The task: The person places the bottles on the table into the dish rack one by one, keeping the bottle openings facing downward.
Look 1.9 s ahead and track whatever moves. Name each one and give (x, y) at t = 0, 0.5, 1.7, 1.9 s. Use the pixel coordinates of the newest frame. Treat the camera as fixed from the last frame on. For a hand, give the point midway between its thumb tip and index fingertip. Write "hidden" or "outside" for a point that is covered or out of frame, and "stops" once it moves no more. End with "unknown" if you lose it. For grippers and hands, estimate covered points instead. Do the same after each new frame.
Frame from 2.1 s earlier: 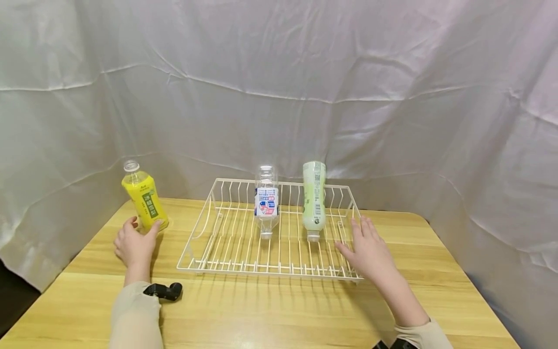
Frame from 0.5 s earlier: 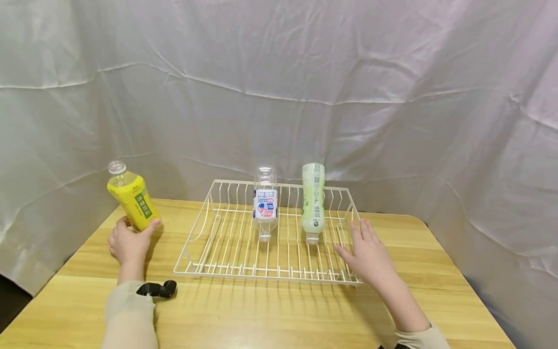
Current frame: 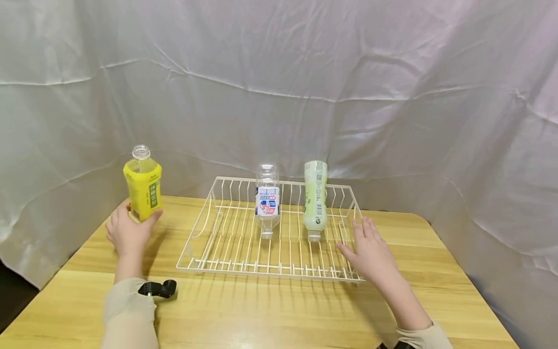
yellow plastic bottle: (144, 187) (157, 169) (249, 184) (261, 193)
left hand: (148, 205) (152, 186) (219, 190) (231, 194)

